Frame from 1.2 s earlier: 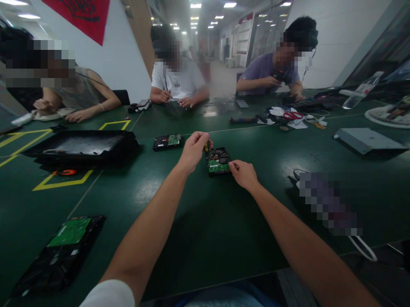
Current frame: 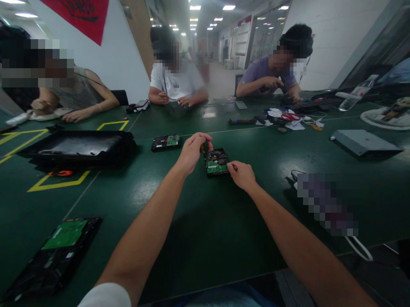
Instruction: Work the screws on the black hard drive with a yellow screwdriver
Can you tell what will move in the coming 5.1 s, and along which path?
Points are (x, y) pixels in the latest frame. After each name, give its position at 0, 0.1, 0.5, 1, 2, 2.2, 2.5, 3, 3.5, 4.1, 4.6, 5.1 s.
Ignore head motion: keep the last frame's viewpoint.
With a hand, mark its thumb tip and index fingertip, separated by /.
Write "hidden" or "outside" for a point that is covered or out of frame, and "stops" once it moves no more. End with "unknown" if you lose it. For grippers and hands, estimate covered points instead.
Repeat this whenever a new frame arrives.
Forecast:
left hand: (206, 138)/(211, 140) (208, 137)/(211, 141) (209, 138)/(213, 141) (209, 136)/(212, 141) (208, 135)/(213, 141) (206, 132)/(211, 143) (211, 136)/(210, 143) (212, 134)/(213, 146) (210, 133)/(212, 147) (215, 137)/(212, 145) stops

